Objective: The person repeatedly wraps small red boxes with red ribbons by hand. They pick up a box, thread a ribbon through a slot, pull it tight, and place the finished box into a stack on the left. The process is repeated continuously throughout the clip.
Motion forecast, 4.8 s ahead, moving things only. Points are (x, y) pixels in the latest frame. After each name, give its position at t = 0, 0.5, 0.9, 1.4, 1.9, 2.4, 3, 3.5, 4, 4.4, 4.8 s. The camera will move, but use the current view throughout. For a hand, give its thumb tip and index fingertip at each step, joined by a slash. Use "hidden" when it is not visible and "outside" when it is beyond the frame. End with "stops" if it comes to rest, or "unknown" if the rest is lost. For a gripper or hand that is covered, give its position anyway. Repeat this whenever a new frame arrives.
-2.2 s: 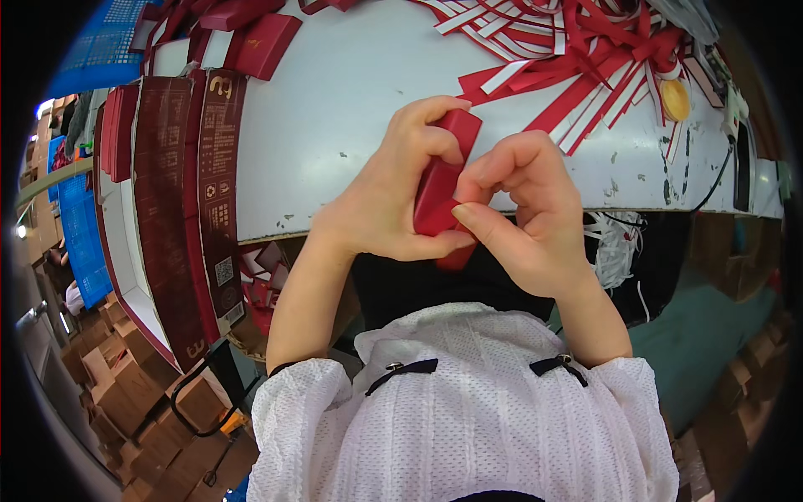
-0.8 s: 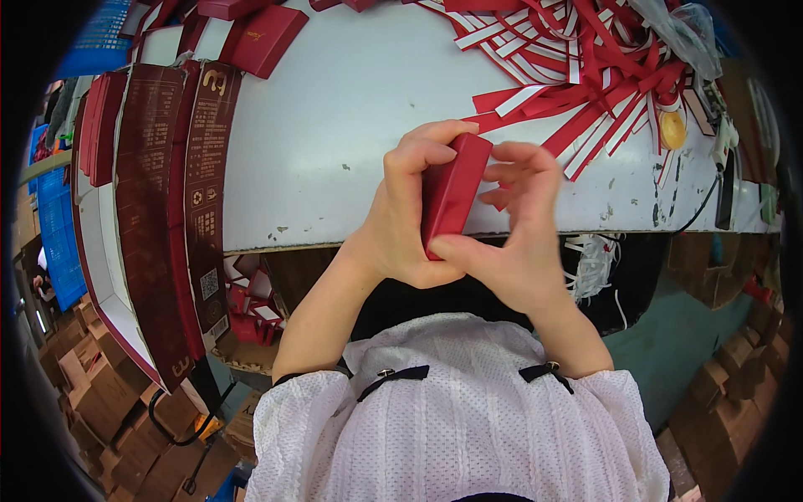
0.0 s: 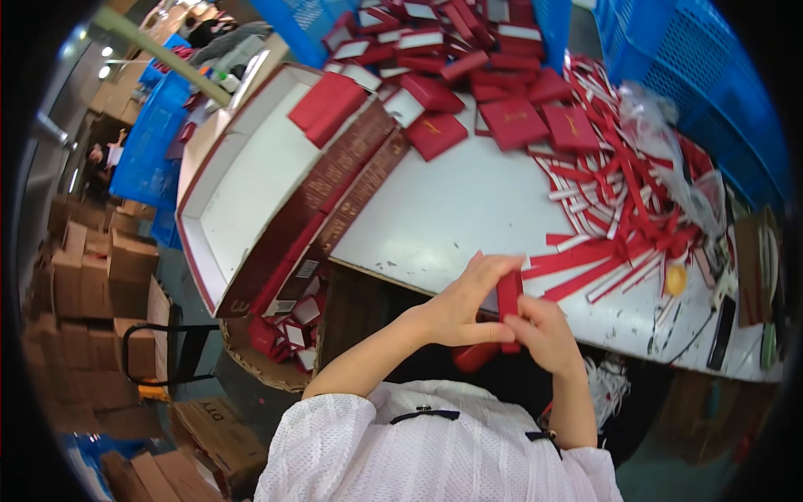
red jewelry box lid: (509, 299) (248, 82) (295, 102) (312, 92) stops
red jewelry box lid: (513, 122) (513, 122) (513, 122) (513, 122) (513, 122) (513, 122) (513, 122) (513, 122) (513, 122) (521, 136) (588, 302)
red adhesive ribbon strip: hidden hidden (618, 313) (565, 320) (552, 317) (552, 326) (547, 333) (460, 335) (655, 412) (603, 356) (648, 315)
white backing paper strip: hidden hidden hidden hidden (551, 312) (552, 324) (598, 353) hidden hidden hidden hidden
left hand: (508, 345)/(518, 267) (211, 99)/(228, 94) (275, 97)/(291, 100) (529, 328)/(563, 316) (562, 325)/(572, 332) (551, 336)/(559, 346) (520, 327)/(529, 332) (412, 299)/(417, 308) (546, 202)/(538, 166) (520, 172)/(508, 124) (556, 332)/(558, 255)
right hand: (506, 320)/(514, 326) (576, 312)/(576, 306) (643, 308)/(641, 306) (565, 337)/(571, 340) (564, 375)/(554, 375) (559, 355)/(574, 341) (620, 364)/(621, 362) (641, 401)/(660, 397) (653, 417)/(627, 420) (592, 362)/(575, 367) (605, 330)/(618, 331)

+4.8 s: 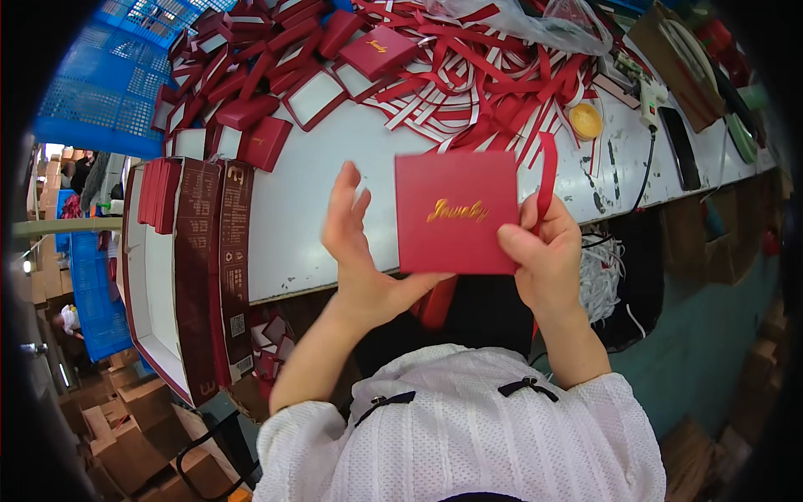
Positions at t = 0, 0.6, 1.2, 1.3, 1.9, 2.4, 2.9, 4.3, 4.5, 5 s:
red jewelry box lid: (455, 212) (436, 252) (426, 266) (422, 262) (418, 249) (430, 262) (427, 251) (424, 240) (437, 245) (435, 261)
red adhesive ribbon strip: (547, 182) (470, 287) (465, 301) (466, 303) (464, 286) (453, 282) (454, 270) (479, 257) (489, 277) (472, 268)
left hand: (447, 261)/(383, 189) (408, 265)/(435, 235) (415, 294)/(425, 253) (432, 291)/(426, 252) (380, 272)/(390, 239) (348, 265)/(377, 243) (350, 248)/(388, 237) (350, 247)/(381, 228) (386, 233)/(428, 219) (394, 239)/(436, 219)
right hand: (498, 230)/(519, 221) (488, 308)/(514, 313) (483, 318)/(516, 323) (477, 317)/(508, 323) (510, 279)/(505, 250) (503, 267)/(493, 248) (513, 253)/(506, 237) (535, 240)/(539, 209) (509, 254)/(519, 227) (492, 254)/(521, 209)

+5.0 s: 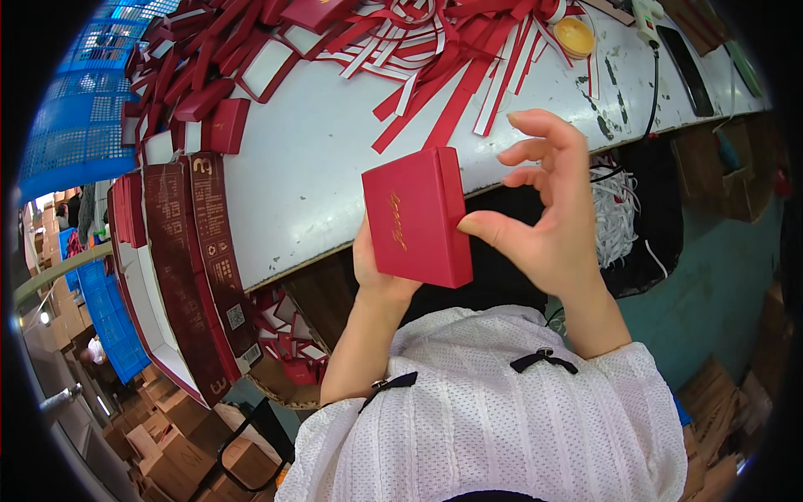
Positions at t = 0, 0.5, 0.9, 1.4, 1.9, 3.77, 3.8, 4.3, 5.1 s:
red jewelry box lid: (415, 216) (416, 242) (73, 270) (131, 205) (112, 216) hidden hidden hidden hidden
red adhesive ribbon strip: hidden hidden hidden hidden hidden (517, 83) (517, 83) (487, 91) (477, 120)
red plastic stool: (428, 257) (428, 257) (428, 257) (428, 257) (428, 257) hidden hidden (404, 253) (427, 238)
left hand: (366, 198)/(409, 167) (430, 256)/(422, 219) (74, 319)/(71, 299) (121, 222)/(129, 216) (142, 194)/(136, 169) (425, 256)/(420, 252) (422, 253)/(416, 249) (400, 271)/(390, 258) (409, 185)/(414, 177)
right hand: (476, 200)/(505, 140) (444, 255)/(469, 260) (468, 219)/(458, 203) (449, 210)/(445, 208) (452, 215)/(444, 212) (514, 142)/(531, 91) (512, 141)/(526, 88) (486, 106)/(477, 73) (442, 210)/(441, 180)

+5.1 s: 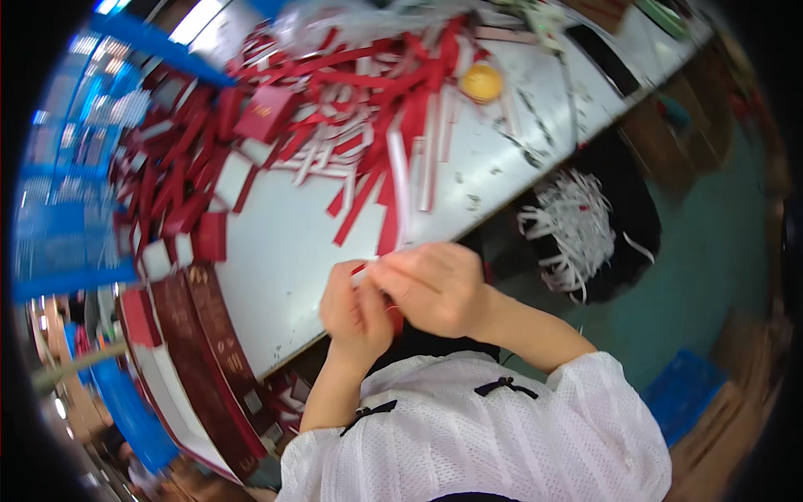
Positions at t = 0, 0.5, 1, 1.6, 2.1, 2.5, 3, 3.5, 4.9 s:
red adhesive ribbon strip: (400, 207) (381, 399) (402, 345) (513, 278) (452, 285) (467, 286) (437, 290) (443, 296) (367, 327)
white backing paper strip: (400, 207) (399, 276) (398, 347) (504, 280) (451, 286) (457, 288) (435, 293) (460, 287) hidden
black bag of paper scraps: (587, 226) (589, 225) (569, 236) (563, 240) stops
red plastic stool: (407, 304) (419, 289) stops
left hand: (363, 274)/(366, 267) (174, 472)/(211, 480) (311, 366)/(288, 363) (474, 275)/(483, 280) (452, 294)/(455, 301) (419, 308)/(429, 310) (430, 296)/(432, 298) (429, 306)/(430, 304) (351, 342)/(370, 338)
right hand: (390, 289)/(379, 269) (547, 272)/(566, 255) (511, 284)/(514, 283) (557, 235)/(554, 228) (471, 297)/(473, 292) (484, 271)/(481, 272) (452, 302)/(450, 289) (466, 282)/(471, 277) (390, 328)/(389, 298)

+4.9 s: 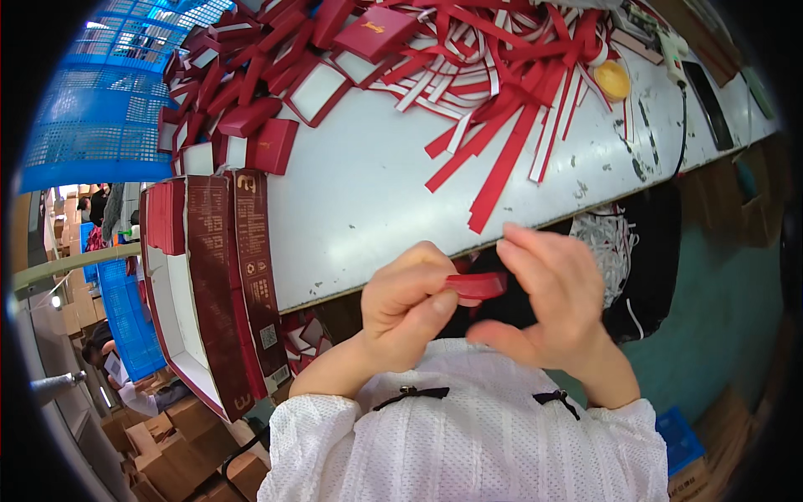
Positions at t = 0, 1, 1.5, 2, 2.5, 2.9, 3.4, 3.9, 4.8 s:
red jewelry box lid: (375, 33) (425, 197) (441, 213) (458, 226) (460, 232) (460, 233) (447, 213) (436, 219) (459, 225)
red adhesive ribbon strip: (477, 285) (533, 196) (577, 225) (487, 276) (490, 283) (488, 285) (489, 262) (474, 256) (476, 229)
left hand: (447, 298)/(466, 298) (349, 203)/(395, 184) (402, 256)/(437, 222) (466, 287)/(479, 230) (410, 268)/(460, 224) (413, 265)/(456, 227) (441, 239)/(456, 210) (381, 228)/(401, 200) (471, 332)/(461, 292)
right hand: (497, 292)/(513, 258) (505, 236)/(507, 226) (574, 247)/(557, 256) (512, 296)/(522, 307) (512, 305)/(527, 318) (509, 307)/(525, 320) (516, 281)/(526, 287) (521, 257)/(520, 241) (516, 239)/(511, 229)

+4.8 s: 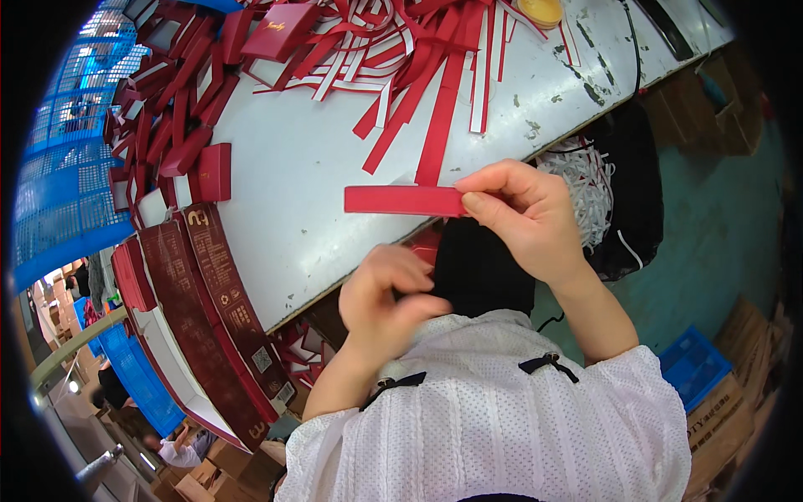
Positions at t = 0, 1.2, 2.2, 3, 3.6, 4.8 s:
red jewelry box lid: (404, 201) (392, 228) (405, 227) (392, 217) (394, 198) (407, 213)
red adhesive ribbon strip: (420, 201) (411, 228) (419, 248) (430, 204) (417, 238) (415, 226)
left hand: (441, 314)/(420, 273) (375, 217)/(339, 191) (397, 230)/(382, 226) (384, 207)/(339, 182) (411, 208)/(379, 200) (387, 226)/(370, 223)
right hand: (467, 201)/(460, 191) (461, 217)/(454, 211) (469, 201)/(467, 194) (454, 195)/(457, 164) (442, 236)/(460, 175) (390, 266)/(423, 197)

